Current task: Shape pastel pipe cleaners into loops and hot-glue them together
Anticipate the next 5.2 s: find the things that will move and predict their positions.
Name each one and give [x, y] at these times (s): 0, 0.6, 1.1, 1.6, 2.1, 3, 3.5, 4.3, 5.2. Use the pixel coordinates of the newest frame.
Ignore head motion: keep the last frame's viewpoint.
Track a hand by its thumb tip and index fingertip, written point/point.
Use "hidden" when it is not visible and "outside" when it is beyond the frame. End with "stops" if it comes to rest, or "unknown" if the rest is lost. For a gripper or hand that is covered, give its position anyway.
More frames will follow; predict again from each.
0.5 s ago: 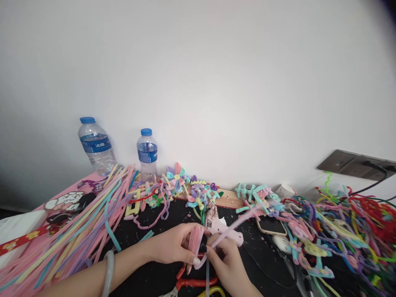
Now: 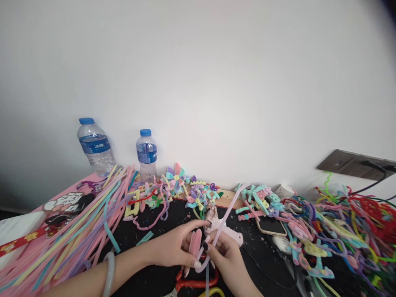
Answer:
lavender pipe cleaner: [220, 230] [229, 229] [239, 234] [239, 243] [223, 233] [236, 233] stops
pink pipe cleaner petal: [195, 244] [189, 230] [185, 220] stops
left hand: [201, 270]/[209, 225] [195, 229]/[198, 220] [199, 240]/[189, 253] [200, 267]/[185, 271] [195, 280]/[182, 281] [198, 236]/[201, 240] [196, 232]/[199, 235] [195, 230]/[194, 239] [194, 231]/[194, 237]
right hand: [205, 242]/[205, 245] [215, 231]/[216, 234] [209, 235]/[210, 245] [211, 239]/[213, 258] [201, 252]/[203, 252] [211, 233]/[213, 241] stops

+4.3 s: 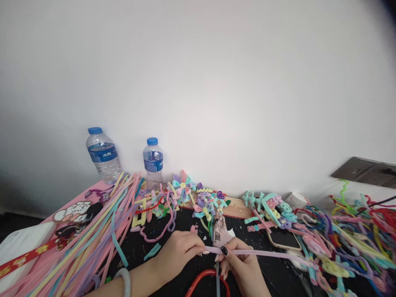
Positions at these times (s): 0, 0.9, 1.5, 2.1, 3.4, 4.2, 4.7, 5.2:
lavender pipe cleaner: [247, 252] [247, 251] [247, 253] [249, 259] [253, 258] [257, 258] [228, 221] [215, 204]
pink hot glue gun: [222, 233] [222, 233] [222, 233] [222, 233] [222, 233] [222, 233] [226, 240] [227, 239]
left hand: [205, 245]/[204, 254] [204, 247]/[203, 252] [205, 246]/[205, 250] [206, 248]/[207, 254] [204, 239]/[205, 252] [206, 240]/[208, 252] [195, 221]/[195, 231] [187, 215]/[188, 223]
right hand: [223, 248]/[223, 257] [221, 247]/[221, 255] [221, 249]/[222, 257] [221, 248]/[221, 259] [226, 246]/[221, 240] [231, 244]/[227, 236] [235, 250]/[229, 229] [233, 248]/[227, 234]

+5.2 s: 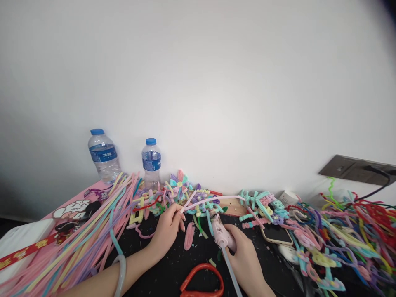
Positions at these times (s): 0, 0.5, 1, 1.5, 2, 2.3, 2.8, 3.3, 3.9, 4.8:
lavender pipe cleaner: [209, 200] [207, 198] [203, 204] [209, 210] stops
pink hot glue gun: [221, 233] [239, 234] [224, 241] [224, 241] [224, 241] [224, 240] [226, 237] [227, 235] [228, 233] [230, 231]
left hand: [182, 210]/[184, 218] [183, 210]/[183, 219] [188, 218]/[188, 230] [190, 219]/[189, 234] stops
right hand: [226, 242]/[222, 229] [232, 234]/[229, 223] [218, 245]/[214, 249] [216, 248]/[214, 250] [218, 250]/[214, 250] [219, 248]/[216, 251] [219, 244]/[214, 244] [219, 243]/[215, 233] [220, 239]/[214, 230] [221, 238]/[217, 230]

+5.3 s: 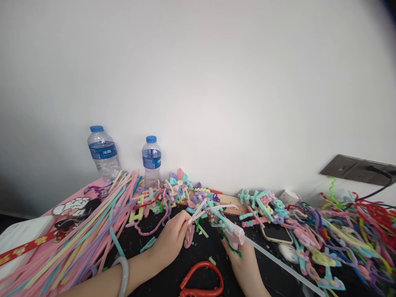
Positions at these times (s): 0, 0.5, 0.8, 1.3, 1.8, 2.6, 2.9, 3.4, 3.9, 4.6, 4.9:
lavender pipe cleaner: [209, 209] [209, 207] [209, 208] [209, 208] [209, 208] [209, 209] [210, 209] [209, 209] [209, 209] [208, 208] [204, 196]
pink hot glue gun: [231, 230] [235, 229] [232, 230] [231, 231] [230, 232] [227, 236] [226, 238] [229, 235] [230, 232] [235, 228] [231, 229]
left hand: [190, 218]/[191, 231] [190, 217]/[190, 231] [190, 218]/[190, 232] [190, 218]/[190, 232] [190, 219]/[190, 233] [190, 219]/[190, 233] [190, 220]/[190, 234] [190, 219]/[190, 233] [190, 219]/[190, 232] [189, 218]/[190, 231] [184, 206]/[183, 217]
right hand: [224, 236]/[220, 226] [224, 234]/[221, 224] [224, 235]/[221, 224] [223, 236]/[218, 227] [221, 238]/[216, 226] [220, 245]/[215, 239] [219, 246]/[215, 249] [220, 241]/[215, 231] [222, 238]/[217, 226] [226, 233]/[222, 226] [229, 235]/[226, 225]

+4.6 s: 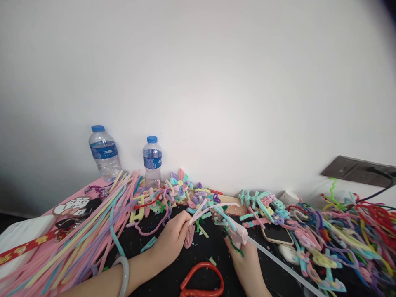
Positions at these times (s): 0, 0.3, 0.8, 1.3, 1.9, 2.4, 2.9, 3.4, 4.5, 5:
lavender pipe cleaner: [209, 208] [205, 196] [218, 204] [233, 232] [239, 226] [249, 252] stops
pink hot glue gun: [235, 229] [232, 230] [223, 228] stops
left hand: [190, 218]/[190, 231] [184, 207]/[184, 217] [192, 215]/[190, 228] [200, 231]/[197, 243] [200, 230]/[198, 243] [203, 237]/[200, 249] [203, 246]/[198, 255] [202, 253]/[207, 242] [203, 247]/[205, 249] [203, 246]/[204, 248]
right hand: [226, 234]/[222, 226] [230, 235]/[226, 226] [230, 233]/[228, 220] [237, 230]/[238, 248] [234, 230]/[234, 243] [231, 233]/[228, 236] [224, 237]/[218, 236] [222, 237]/[219, 246] [220, 235]/[218, 251] [221, 234]/[216, 250]

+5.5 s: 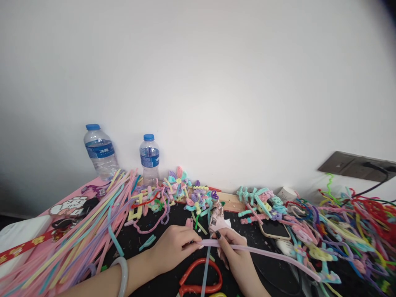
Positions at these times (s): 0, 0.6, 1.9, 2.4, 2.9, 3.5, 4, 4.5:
left hand: [200, 244]/[201, 246] [198, 240]/[199, 243] [196, 239]/[197, 243] [196, 239]/[198, 244] [197, 237]/[198, 242] stops

